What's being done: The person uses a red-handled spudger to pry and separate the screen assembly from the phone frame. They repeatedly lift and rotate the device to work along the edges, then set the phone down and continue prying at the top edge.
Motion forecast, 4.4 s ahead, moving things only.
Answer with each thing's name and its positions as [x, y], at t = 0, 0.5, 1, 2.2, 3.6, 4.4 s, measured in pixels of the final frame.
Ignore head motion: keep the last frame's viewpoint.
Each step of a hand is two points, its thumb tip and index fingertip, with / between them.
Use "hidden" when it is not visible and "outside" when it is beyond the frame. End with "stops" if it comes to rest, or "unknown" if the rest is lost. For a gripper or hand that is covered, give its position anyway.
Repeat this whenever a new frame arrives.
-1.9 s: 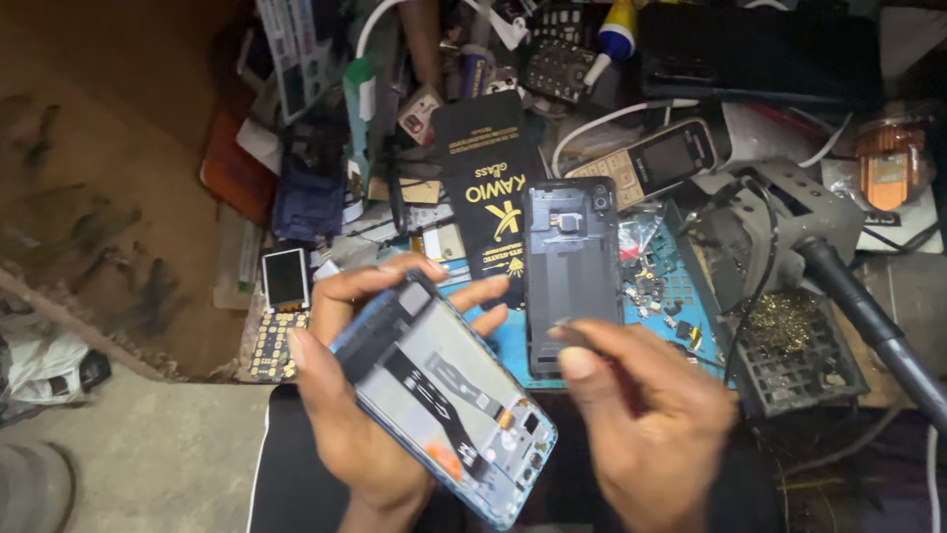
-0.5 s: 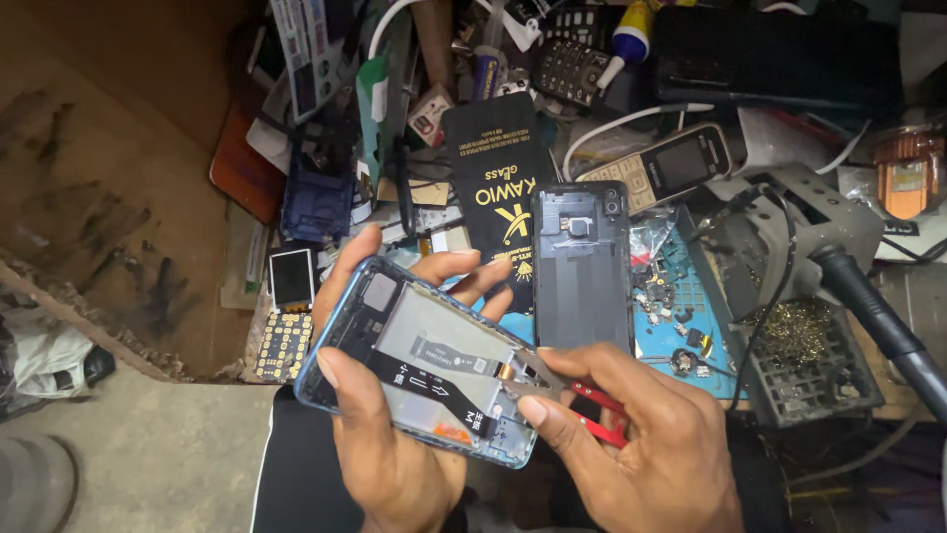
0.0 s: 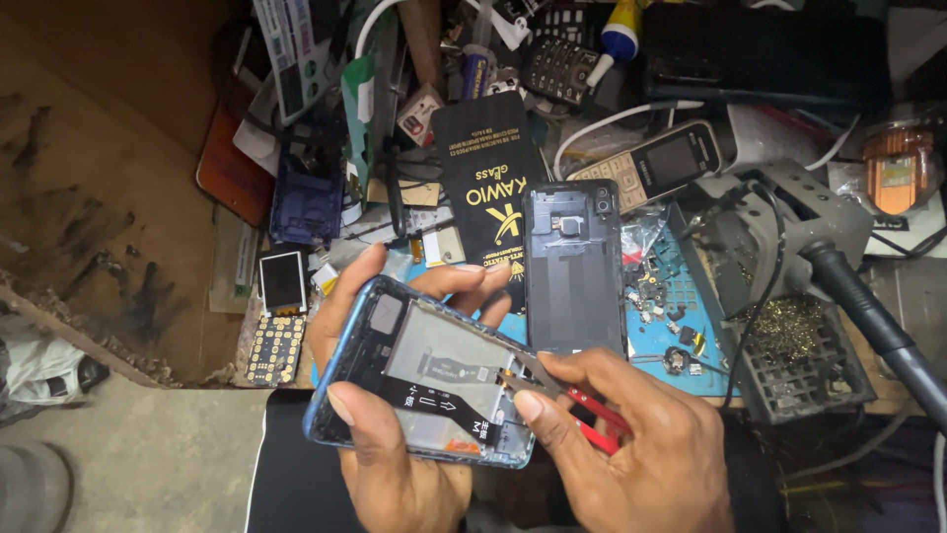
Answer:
opened blue smartphone frame: [425, 373] [438, 379] [450, 381] stops
left hand: [324, 392]/[372, 252] [350, 394]/[387, 257] [373, 389]/[395, 260] [334, 383]/[372, 262] [339, 374]/[371, 262] [338, 392]/[376, 259]
right hand: [527, 399]/[551, 364] [521, 400]/[539, 361] [533, 392]/[545, 364] [529, 387]/[545, 364] [514, 394]/[540, 371] [524, 380]/[548, 375]

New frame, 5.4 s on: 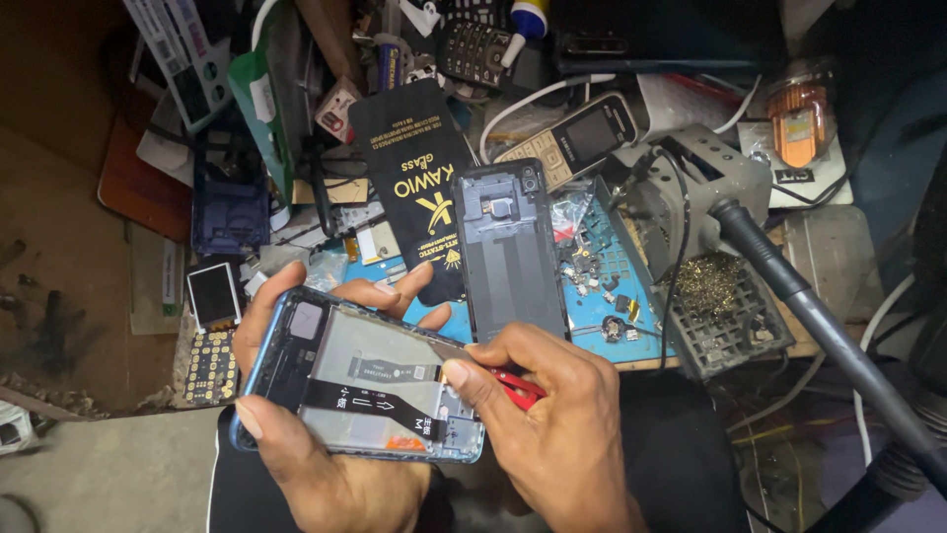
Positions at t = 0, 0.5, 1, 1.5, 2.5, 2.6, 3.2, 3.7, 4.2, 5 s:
opened blue smartphone frame: [363, 379] [368, 386] [372, 386] [377, 389] [383, 395] [382, 396] [376, 390] [370, 380] [384, 386] [386, 403]
red-handled snips: [496, 381] [495, 385] [492, 384] [491, 383] [499, 390] [497, 391] [491, 388] [487, 388] [490, 392] [498, 401]
left hand: [225, 416]/[289, 267] [243, 432]/[293, 277] [247, 423]/[295, 278] [259, 426]/[303, 279] [264, 442]/[306, 289] [266, 441]/[309, 282] [256, 430]/[315, 279] [231, 393]/[303, 264] [248, 444]/[318, 267] [317, 370]/[315, 283]
right hand: [451, 367]/[480, 361] [452, 371]/[479, 368] [449, 375]/[483, 370] [449, 373]/[486, 366] [452, 383]/[490, 378] [452, 386]/[493, 380] [445, 390]/[489, 372] [443, 398]/[489, 375] [446, 389]/[487, 372] [452, 400]/[487, 396]

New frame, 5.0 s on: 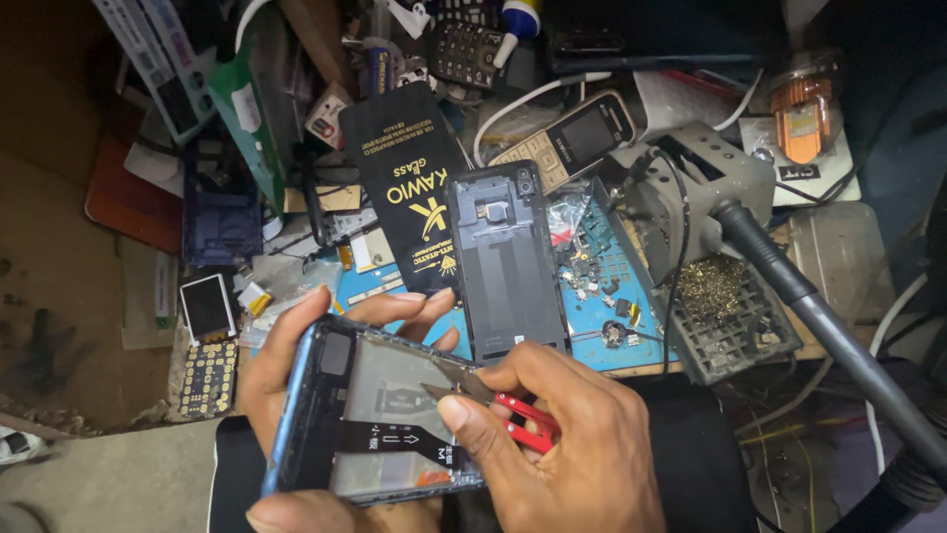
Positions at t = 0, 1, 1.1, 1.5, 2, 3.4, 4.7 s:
opened blue smartphone frame: [377, 412] [353, 387] [353, 389] [366, 398] [369, 392] [347, 330] [378, 352]
red-handled snips: [493, 406] [491, 381] [484, 386] [488, 377] [489, 376] [535, 346] [508, 352]
left hand: [304, 381]/[305, 290] [157, 420]/[283, 260] [168, 426]/[283, 257] [179, 371]/[315, 261] [220, 360]/[331, 255] [173, 249]/[325, 172] [218, 293]/[377, 203]
right hand: [446, 405]/[482, 400] [449, 392]/[489, 364] [443, 401]/[481, 370] [447, 376]/[479, 337] [452, 366]/[478, 345] [483, 350]/[506, 297] [471, 360]/[498, 308]

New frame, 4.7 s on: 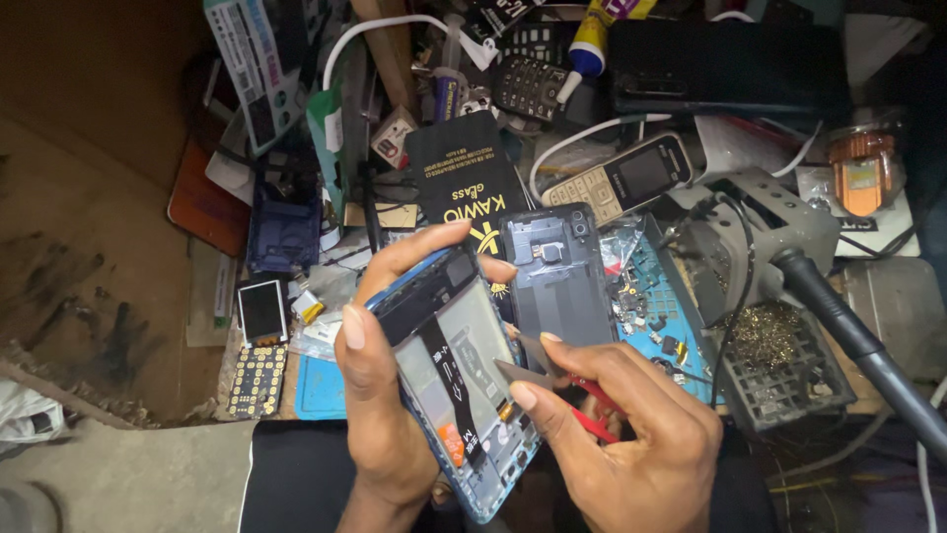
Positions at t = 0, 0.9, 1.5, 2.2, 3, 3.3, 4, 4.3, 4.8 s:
opened blue smartphone frame: [456, 379] [426, 369] [427, 365] [443, 371] [467, 388] stops
red-handled snips: [561, 388] [543, 405] [549, 410] [552, 412] [570, 413] stops
left hand: [332, 314]/[455, 236] [273, 352]/[404, 231] [284, 395]/[395, 241] [311, 423]/[424, 248] [368, 456]/[454, 270] [363, 445]/[441, 268] [353, 422]/[445, 264] [351, 432]/[434, 271] [355, 447]/[435, 281]
right hand: [524, 392]/[554, 344] [507, 407]/[522, 358] [511, 407]/[531, 365] [517, 408]/[533, 368] [533, 392]/[531, 376] [523, 386]/[536, 377] [526, 393]/[528, 379] [529, 397]/[548, 382] [524, 387]/[542, 383]

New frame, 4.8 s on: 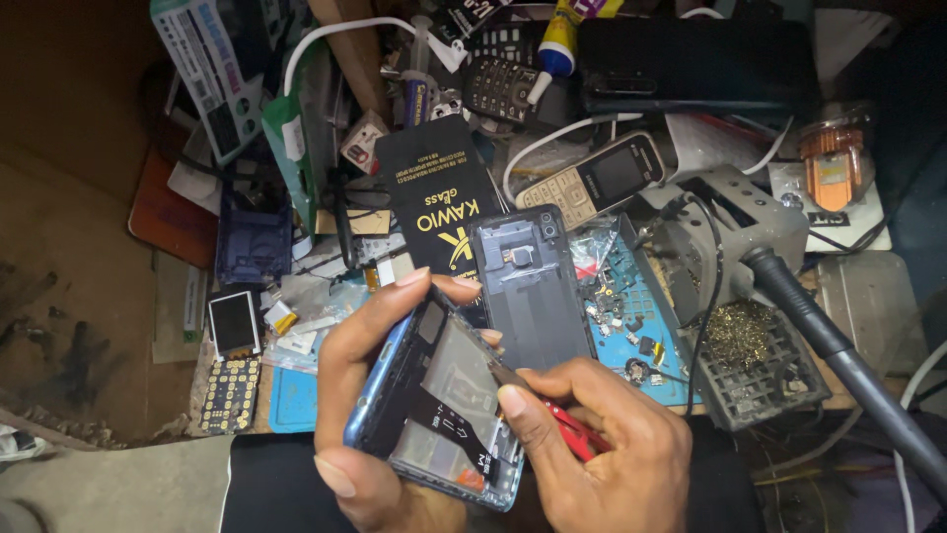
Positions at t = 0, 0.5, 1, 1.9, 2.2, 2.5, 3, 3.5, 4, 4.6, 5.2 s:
opened blue smartphone frame: [438, 400] [442, 400] [455, 410] [458, 417] [447, 415] [452, 422] [455, 423] [472, 424] [449, 405] [462, 414] [487, 420]
red-handled snips: [547, 412] [543, 407] [553, 412] [543, 414] [538, 413] [542, 416] [544, 416] [547, 410] [514, 371] stops
left hand: [313, 465]/[409, 286] [316, 446]/[413, 286] [334, 505]/[431, 303] [356, 469]/[443, 288] [333, 458]/[425, 281] [338, 473]/[435, 284] [344, 475]/[455, 289] [371, 435]/[467, 294] [327, 352]/[440, 259] [411, 338]/[479, 279] [457, 370]/[504, 291]
right hand: [506, 389]/[525, 384] [499, 393]/[521, 386] [516, 395]/[526, 390] [500, 405]/[531, 397] [498, 408]/[528, 404] [504, 405]/[529, 403] [504, 402]/[527, 404] [505, 401]/[529, 389] [518, 395]/[506, 367] [527, 393]/[498, 389] [530, 387]/[510, 396]

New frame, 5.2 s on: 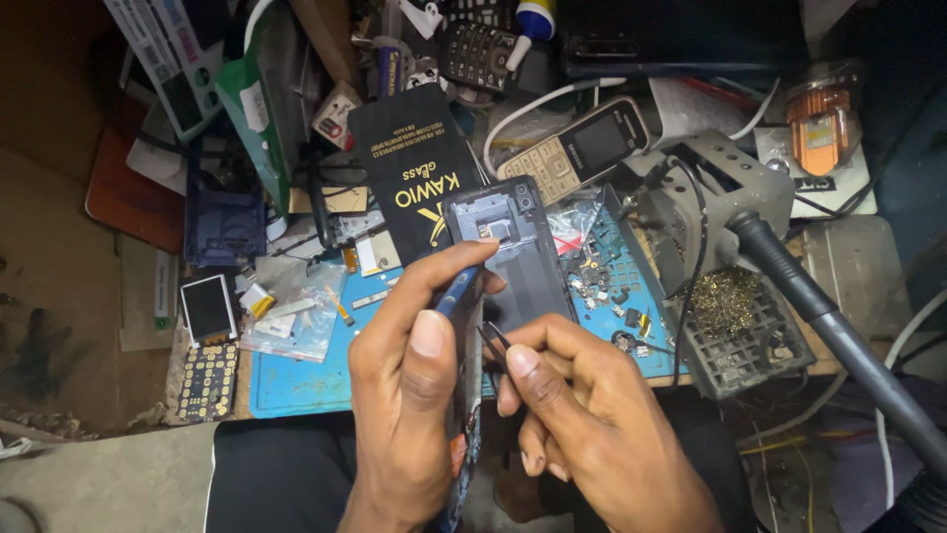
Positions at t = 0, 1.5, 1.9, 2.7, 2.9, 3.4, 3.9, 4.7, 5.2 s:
opened blue smartphone frame: [466, 385] [396, 368] [425, 383] [414, 381] [425, 380] [421, 381] [418, 384] [350, 348] [350, 350]
red-handled snips: [497, 343] [550, 366] [550, 368] [553, 375] [543, 395] [523, 387] [536, 377] [594, 381] [540, 387]
left hand: [427, 331]/[485, 255] [248, 273]/[389, 213] [299, 282]/[437, 232] [284, 275]/[416, 230] [306, 287]/[422, 239] [302, 288]/[416, 238] [282, 285]/[413, 237] [172, 282]/[312, 191] [173, 281]/[317, 185]
right hand: [518, 356]/[499, 367] [473, 388]/[486, 366] [488, 361]/[500, 373] [484, 367]/[499, 349] [488, 358]/[499, 360] [487, 351]/[496, 357] [501, 344]/[510, 357] [536, 340]/[548, 342] [469, 375]/[470, 344]

